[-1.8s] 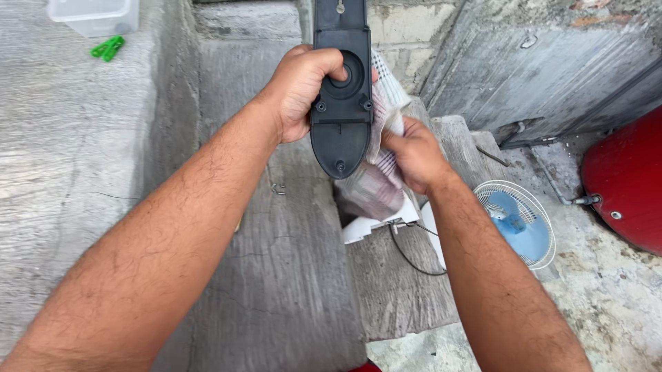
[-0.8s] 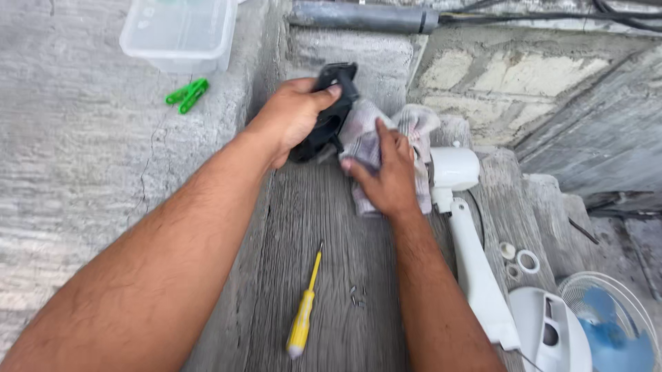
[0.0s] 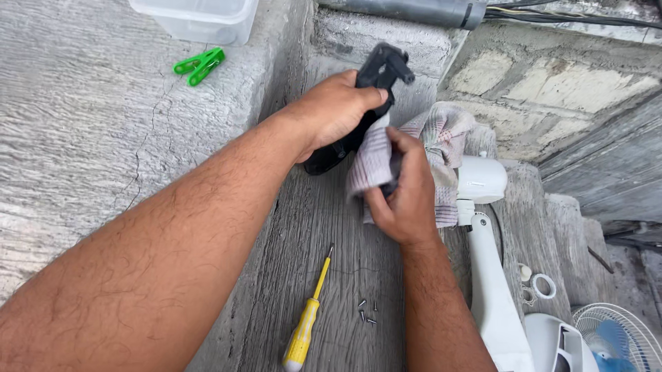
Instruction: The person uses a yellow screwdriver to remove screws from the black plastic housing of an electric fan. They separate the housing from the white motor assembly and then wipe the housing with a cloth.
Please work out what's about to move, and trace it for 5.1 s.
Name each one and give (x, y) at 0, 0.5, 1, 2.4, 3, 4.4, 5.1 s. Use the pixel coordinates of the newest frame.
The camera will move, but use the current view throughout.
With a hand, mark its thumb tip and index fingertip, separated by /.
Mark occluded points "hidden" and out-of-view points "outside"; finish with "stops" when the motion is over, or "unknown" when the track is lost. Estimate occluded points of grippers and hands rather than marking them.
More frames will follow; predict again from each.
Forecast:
black plastic fan housing: (364, 116) (372, 141) (376, 146) (376, 146) (374, 155) (389, 129) (373, 74)
white and purple checked cloth: (398, 160) (413, 163) (410, 164) (416, 171) (414, 174) (420, 168) (424, 162)
left hand: (380, 93)/(380, 99) (368, 157)/(367, 145) (358, 161)/(359, 157) (355, 159)/(363, 152) (357, 166)/(368, 162) (389, 137)/(382, 150) (362, 74)/(373, 56)
right hand: (378, 178)/(391, 140) (398, 162)/(405, 137) (395, 157)/(405, 139) (393, 176)/(395, 148) (395, 160)/(402, 150) (384, 176)/(391, 152) (322, 236)/(358, 250)

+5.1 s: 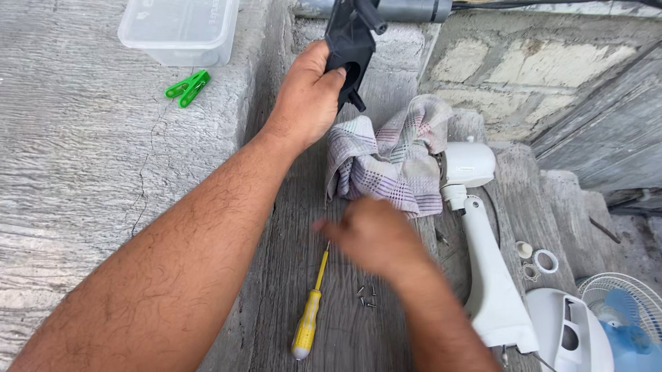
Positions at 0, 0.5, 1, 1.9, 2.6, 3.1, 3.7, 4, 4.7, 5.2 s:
black plastic fan housing: (350, 70) (334, 61) (352, 70) (350, 55) (340, 35) (356, 53) (335, 61) (345, 73) (351, 95) (351, 93)
white and purple checked cloth: (388, 163) (388, 163) (388, 163) (388, 163) (388, 163) (388, 163) (355, 163) (353, 169) (349, 176) (346, 181)
yellow screwdriver: (312, 300) (312, 250) (348, 188) (364, 198) (309, 234) stops
left hand: (339, 71)/(348, 52) (330, 57)/(341, 33) (339, 84)/(358, 60) (326, 80)/(345, 52) (332, 61)/(335, 48) (347, 69)/(344, 43) (338, 54)/(339, 48) (349, 77)/(350, 64) (349, 120)/(355, 90) (354, 111)/(356, 79)
right hand: (317, 229)/(353, 239) (322, 204)/(316, 211) (353, 130)/(350, 141) (366, 136)/(362, 138) (364, 183)/(370, 171) (389, 197)/(434, 155) (367, 126)/(368, 125) (366, 132)/(366, 128) (361, 135)/(365, 141) (357, 150)/(364, 147)

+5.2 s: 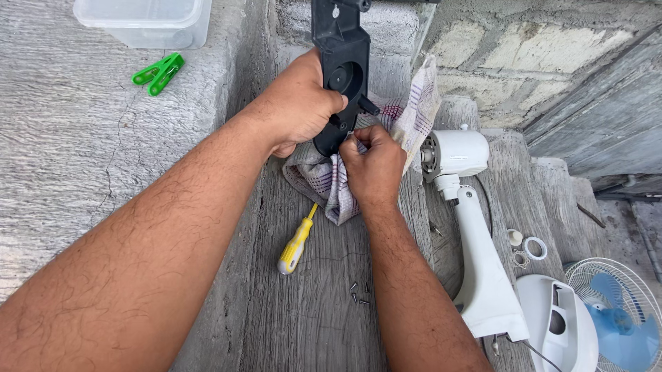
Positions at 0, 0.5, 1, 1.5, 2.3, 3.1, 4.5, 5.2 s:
black plastic fan housing: (343, 79) (356, 86) (353, 91) (342, 64) (332, 29) (308, 2) (340, 68) (339, 29)
white and purple checked cloth: (339, 174) (342, 172) (344, 174) (345, 169) (317, 182) (327, 184) (327, 184) (329, 158)
yellow screwdriver: (301, 234) (301, 234) (301, 234) (301, 234) (301, 234) (301, 234) (375, 191) (354, 153)
left hand: (347, 98)/(349, 62) (348, 106)/(360, 73) (349, 117)/(356, 96) (351, 88)/(359, 63) (338, 63)/(369, 59) (315, 7)/(350, 38) (354, 88)/(351, 117) (353, 59)/(344, 78)
right hand: (350, 140)/(358, 136) (355, 136)/(364, 134) (360, 134)/(367, 139) (359, 134)/(357, 129) (329, 133)/(322, 141) (369, 116)/(378, 93) (378, 201)/(385, 174) (345, 154)/(343, 126)

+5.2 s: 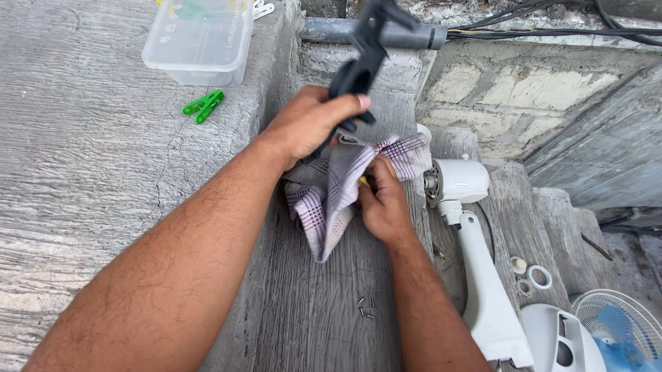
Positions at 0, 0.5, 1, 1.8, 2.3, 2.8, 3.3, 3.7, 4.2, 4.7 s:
black plastic fan housing: (355, 81) (345, 62) (352, 71) (345, 66) (351, 78) (340, 65) (328, 53) (358, 84) (362, 93) (357, 81)
white and purple checked cloth: (343, 186) (347, 184) (348, 187) (349, 191) (348, 190) (327, 203) (332, 200) (331, 204) (329, 209) (331, 209)
yellow screwdriver: (365, 183) hidden hidden hidden hidden hidden hidden hidden hidden (365, 199)
left hand: (366, 105)/(358, 119) (354, 78)/(373, 82) (357, 95)/(381, 90) (352, 81)/(372, 95) (357, 88)/(367, 114) (350, 70)/(354, 98) (335, 61)/(359, 79) (359, 98)/(369, 108) (364, 110)/(370, 119) (361, 94)/(372, 110)
right hand: (357, 184)/(356, 159) (359, 191)/(358, 172) (356, 195)/(357, 181) (352, 191)/(357, 181) (351, 192)/(355, 178) (340, 206)/(335, 185) (352, 201)/(347, 176) (356, 196)/(346, 174) (361, 194)/(347, 176) (356, 200)/(354, 185)

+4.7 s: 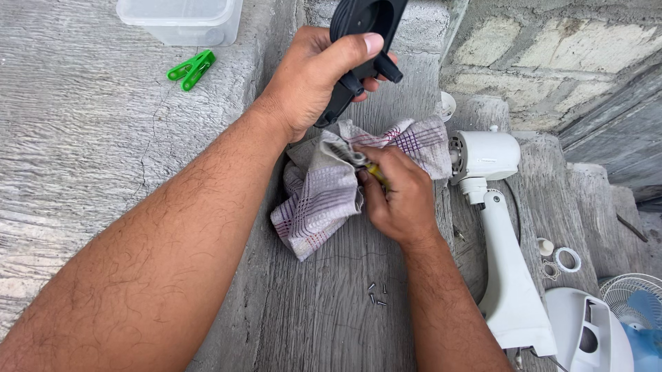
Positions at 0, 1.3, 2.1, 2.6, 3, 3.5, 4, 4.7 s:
black plastic fan housing: (368, 27) (363, 62) (377, 80) (385, 85) (384, 91) (368, 41) (367, 38) (374, 43)
white and purple checked cloth: (336, 184) (353, 169) (349, 182) (349, 182) (349, 182) (339, 181) (333, 182) (331, 187)
yellow screwdriver: (375, 173) (435, 144) (444, 143) (389, 144) (384, 146) (347, 159) (343, 164) (342, 163)
left hand: (373, 43)/(386, 65) (379, 71)/(360, 108) (392, 98)/(355, 128) (397, 103)/(362, 128) (396, 112)/(357, 128) (382, 39)/(376, 81) (381, 40)/(372, 79) (385, 44)/(384, 83)
right hand: (365, 173)/(363, 156) (425, 146)/(431, 123) (432, 144)/(422, 130) (389, 150)/(423, 113) (383, 154)/(386, 134) (347, 166)/(345, 147) (341, 168)/(342, 154) (343, 168)/(343, 158)

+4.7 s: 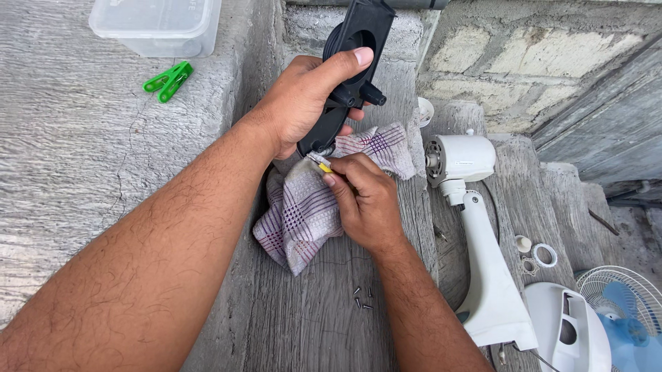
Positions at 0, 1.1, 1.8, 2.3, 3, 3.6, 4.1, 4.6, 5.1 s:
black plastic fan housing: (354, 52) (358, 51) (367, 58) (367, 63) (372, 79) (370, 84) (360, 79) (358, 80) (348, 93)
left hand: (363, 53)/(365, 90) (366, 55)/(369, 95) (373, 69)/(363, 99) (374, 76)/(361, 104) (379, 93)/(356, 118) (375, 101)/(354, 128) (370, 96)/(356, 122) (369, 97)/(355, 129) (361, 101)/(347, 140)
right hand: (328, 174)/(327, 164) (331, 176)/(336, 165) (325, 174)/(315, 158) (344, 174)/(330, 158) (331, 186)/(317, 162) (340, 186)/(328, 161) (332, 194)/(325, 167) (347, 187)/(342, 159) (348, 187)/(343, 162)

